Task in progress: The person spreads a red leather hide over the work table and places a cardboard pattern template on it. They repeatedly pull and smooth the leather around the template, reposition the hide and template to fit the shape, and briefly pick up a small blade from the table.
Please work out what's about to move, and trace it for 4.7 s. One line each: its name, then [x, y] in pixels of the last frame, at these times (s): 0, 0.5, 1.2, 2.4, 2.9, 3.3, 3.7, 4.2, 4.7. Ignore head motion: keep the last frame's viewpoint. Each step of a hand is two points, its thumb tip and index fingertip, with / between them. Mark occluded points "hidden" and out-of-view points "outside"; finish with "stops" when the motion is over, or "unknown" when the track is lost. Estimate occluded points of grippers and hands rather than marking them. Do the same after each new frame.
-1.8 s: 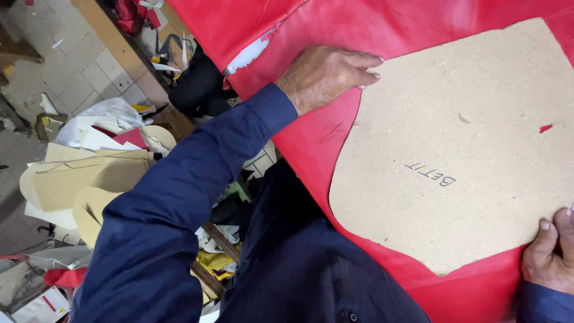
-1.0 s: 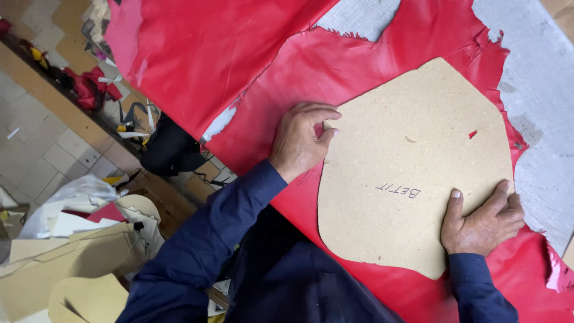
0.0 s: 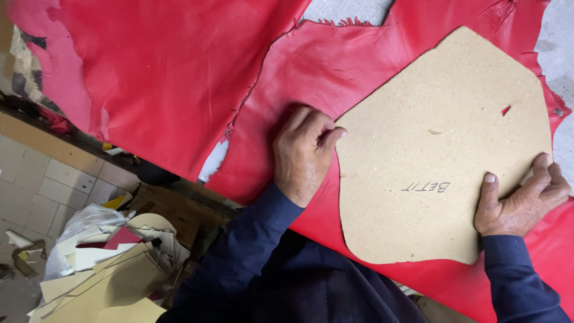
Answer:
cardboard pattern template marked BETIT: [444, 153] [410, 148] [430, 136] hidden hidden hidden [428, 170] stops
ragged red leather hide: [359, 76] [359, 76] [359, 76] [359, 76] [359, 76] [359, 76] [359, 76] [441, 281] [402, 288]
left hand: [343, 130]/[328, 130] [319, 144]/[332, 124] [319, 136]/[333, 117] unknown
right hand: [487, 178]/[545, 164] [484, 186]/[532, 170] [487, 186]/[526, 177] unknown

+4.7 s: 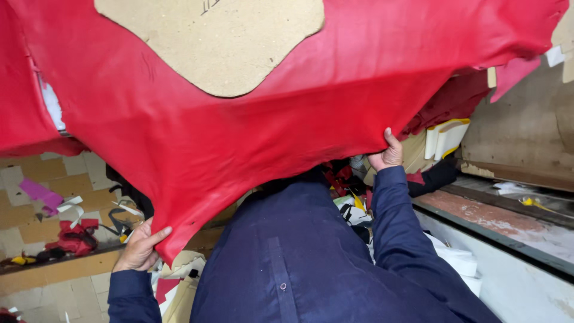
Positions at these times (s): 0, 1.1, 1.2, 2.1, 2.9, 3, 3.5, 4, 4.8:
ragged red leather hide: [314, 103] outside stops
left hand: [171, 226]/[177, 209] [153, 133]/[138, 128] [174, 104]/[157, 92] [226, 78]/[168, 12] [194, 43]/outside [196, 42]/outside [184, 41]/outside [184, 2]/outside outside
right hand: [390, 121]/[381, 105] [438, 9]/outside outside outside outside outside outside outside outside

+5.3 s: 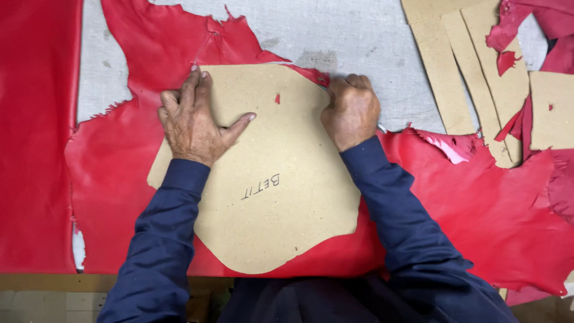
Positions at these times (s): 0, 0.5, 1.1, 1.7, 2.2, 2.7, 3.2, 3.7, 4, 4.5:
light blue utility knife: hidden hidden [385, 14] [378, 171] [373, 144] [371, 152] [359, 224] [356, 250] [357, 251] [245, 240]
small triangular red leather scrap: [310, 75] [335, 49] [363, 18] [384, 34] hidden hidden hidden hidden hidden hidden
left hand: [253, 118]/[204, 78] [252, 118]/[203, 78] [249, 115]/[202, 77] [247, 113]/[202, 77] [248, 113]/[203, 74] [246, 111]/[202, 73] [242, 112]/[200, 72] [243, 112]/[204, 75] [239, 111]/[205, 75] [190, 153]/[207, 94]
right hand: [338, 99]/[332, 95] [412, 137]/[398, 127] [371, 32]/[383, 21] [381, 157]/[383, 143] [371, 143]/[378, 127] [371, 139]/[372, 127] [359, 211]/[362, 197] [354, 242]/[357, 230] [354, 243]/[359, 229] [242, 245]/[231, 228]

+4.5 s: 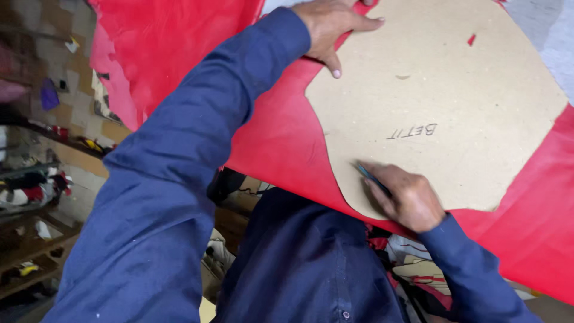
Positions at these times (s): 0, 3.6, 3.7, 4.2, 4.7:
light blue utility knife: [375, 179] [500, 219] [508, 220] [531, 223] [494, 231]
left hand: [341, 79]/[391, 17] [313, 76]/[299, 27] [313, 77]/[318, 26] [315, 78]/[351, 28] [337, 115]/[326, 51]
right hand: [369, 184]/[364, 164] [475, 228]/[458, 206] [486, 229]/[469, 207] [507, 239]/[492, 210] [490, 229]/[503, 213]

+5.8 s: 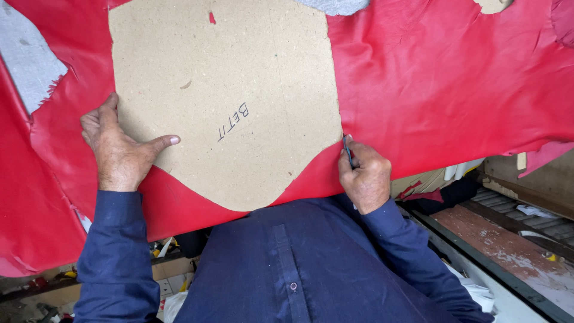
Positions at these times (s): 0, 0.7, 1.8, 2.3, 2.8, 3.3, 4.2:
cardboard pattern template marked BETIT: [228, 93] [229, 92] outside stops
light blue utility knife: [350, 160] [363, 138] outside stops
left hand: [180, 144]/[111, 98] [164, 123]/[136, 98] outside [159, 174]/[113, 145] [156, 175]/[114, 149] [154, 180]/[113, 155] [153, 183]/[112, 160]
right hand: [345, 151]/[348, 142] [358, 142]/[359, 127] outside [315, 17]/outside [325, 29]/[333, 25] [334, 22]/outside [336, 21]/outside

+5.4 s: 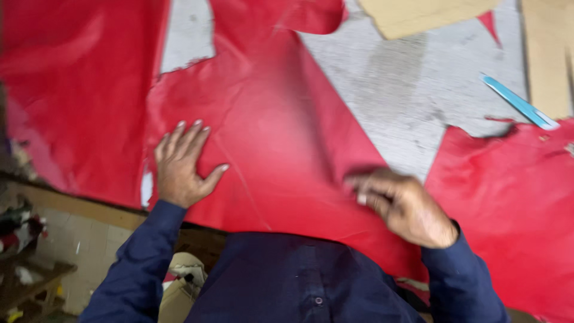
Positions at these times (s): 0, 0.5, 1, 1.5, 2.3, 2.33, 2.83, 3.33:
ragged red leather hide: [489, 197] [489, 197] [489, 197] [468, 218] [455, 235] [459, 236] [383, 169] [339, 130]
shield-shaped red leather panel: [309, 153] [317, 189] [426, 16] [339, 22] stops
left hand: [225, 166]/[205, 130] [226, 167]/[208, 124] [193, 140]/[147, 122] [183, 154]/[181, 146] [160, 170]/[153, 174] [154, 171]/[146, 175] unknown
right hand: [361, 201]/[350, 185] [348, 195]/[342, 187] [467, 56]/[474, 26] [560, 179]/[567, 161] [505, 141]/[509, 132] [520, 141]/[523, 134] unknown

